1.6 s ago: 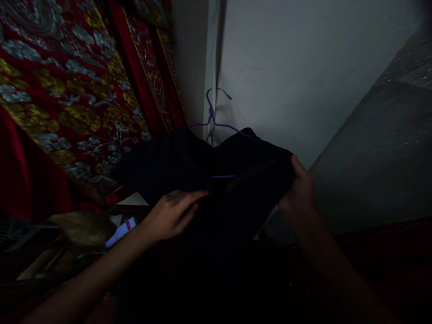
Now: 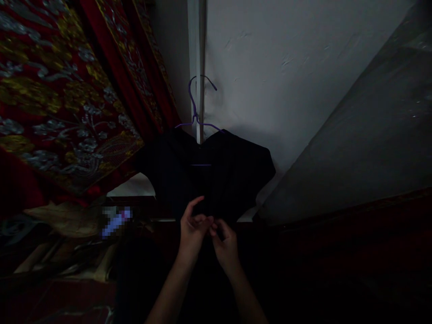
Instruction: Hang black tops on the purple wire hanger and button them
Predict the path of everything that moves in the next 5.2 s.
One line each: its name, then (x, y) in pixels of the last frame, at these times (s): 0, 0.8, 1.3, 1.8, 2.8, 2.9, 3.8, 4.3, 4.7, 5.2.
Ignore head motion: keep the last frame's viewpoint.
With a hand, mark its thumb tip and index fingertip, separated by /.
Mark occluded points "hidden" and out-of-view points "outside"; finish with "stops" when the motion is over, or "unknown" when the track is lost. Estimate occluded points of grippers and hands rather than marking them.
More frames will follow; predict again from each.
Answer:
black short-sleeved top: (208, 202) (210, 202) (199, 207) (195, 210) (211, 213) (218, 218) (201, 234) (176, 267) (194, 262) (197, 260)
left hand: (216, 216)/(204, 198) (207, 152)/(192, 140) (205, 169)/(197, 165) (201, 164)/(186, 165) (204, 192)/(194, 191) (208, 194)/(198, 192) (160, 162)/(151, 154) (149, 215)/(149, 205) (202, 248)/(198, 231) (154, 197)/(168, 194)
right hand: (209, 227)/(209, 229) (211, 222)/(210, 225) (206, 163)/(202, 166) (201, 154)/(199, 163) (252, 137)/(252, 139) (295, 142)/(295, 149) (234, 199)/(233, 198) (187, 215)/(180, 225) unknown

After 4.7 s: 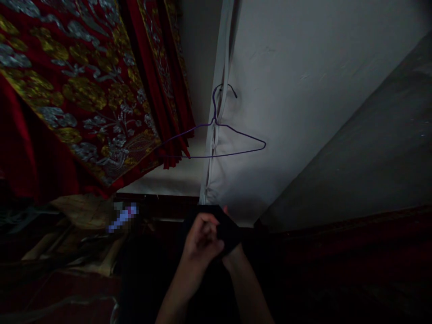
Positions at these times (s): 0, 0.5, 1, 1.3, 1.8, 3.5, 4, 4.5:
purple wire hanger: (215, 124) (215, 124) (215, 124) (215, 124) (215, 124) (212, 127) (212, 127) (211, 109)
black short-sleeved top: (216, 257) (217, 255) (217, 265) (213, 245) (200, 234) (234, 215) (217, 208) (240, 192)
left hand: (223, 244)/(218, 228) (179, 193)/(189, 191) (202, 218)/(204, 228) (186, 215)/(179, 226) (160, 192)/(163, 193) (186, 138)/(184, 140) (172, 140)/(169, 146) (180, 134)/(175, 133)

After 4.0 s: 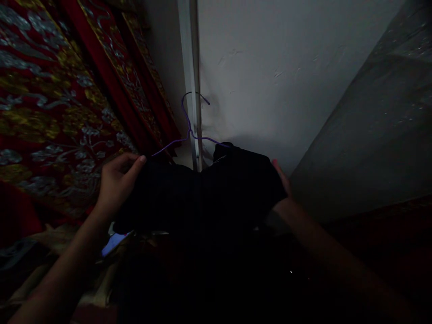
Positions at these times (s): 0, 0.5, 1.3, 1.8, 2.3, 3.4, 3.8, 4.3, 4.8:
purple wire hanger: (191, 138) (178, 122) (155, 205) (157, 199) (208, 116) (203, 135) stops
black short-sleeved top: (203, 225) (218, 210) (173, 245) (176, 250) (184, 212) (174, 229) (172, 229) (186, 231) (189, 226)
left hand: (146, 158)/(145, 164) (154, 150)/(150, 149) (182, 174)/(198, 176) (183, 191)/(191, 172) (134, 187)/(152, 188) (162, 252)/(161, 247) (160, 257)/(157, 249) (162, 252)/(158, 244) (192, 253)/(185, 242)

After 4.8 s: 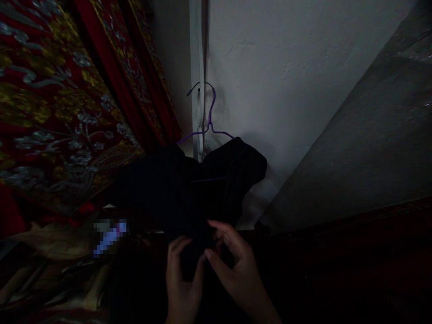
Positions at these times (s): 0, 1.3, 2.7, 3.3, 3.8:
black short-sleeved top: (192, 225) (205, 222) (209, 216) (200, 215) (206, 211)
left hand: (195, 254)/(187, 242) (207, 243)/(213, 245) (201, 198)/(201, 205) (213, 230)/(216, 229) (215, 238)/(216, 244)
right hand: (210, 250)/(207, 225) (214, 235)/(213, 250) (214, 220)/(215, 229) (214, 225)/(213, 234) (227, 155)/(223, 163)

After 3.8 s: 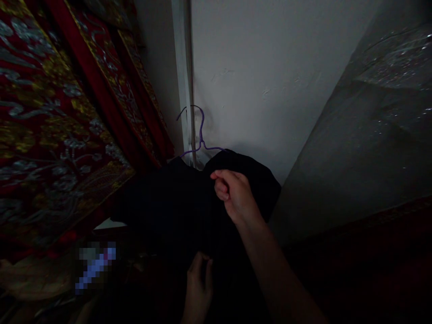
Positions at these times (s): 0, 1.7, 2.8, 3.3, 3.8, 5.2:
purple wire hanger: (202, 147) (202, 147) (202, 147) (202, 147) (210, 146) (193, 150)
black short-sleeved top: (199, 229) (203, 251) (199, 264) (198, 269) (209, 278) (225, 242)
left hand: (211, 259)/(212, 266) (156, 231)/(162, 232) (182, 258)/(186, 256) (153, 238)/(147, 244) (166, 182)/(173, 168) (161, 166)/(166, 163)
right hand: (215, 172)/(212, 180) (216, 252)/(214, 260) (206, 185)/(201, 182) (226, 188)/(239, 201) (228, 207)/(221, 203) unknown

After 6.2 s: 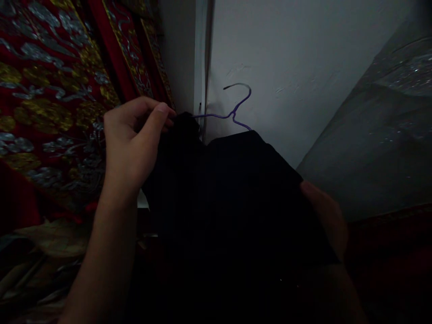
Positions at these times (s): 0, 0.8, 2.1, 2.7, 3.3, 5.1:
purple wire hanger: (233, 117) (138, 180) (197, 138) stops
black short-sleeved top: (229, 221) (174, 264) (204, 223) (203, 219) (203, 222) (179, 216)
left hand: (170, 107)/(179, 120) (132, 182)/(133, 191) (199, 234)/(199, 231) (197, 238)/(194, 229) (203, 241)/(200, 232) (91, 155)/(112, 158)

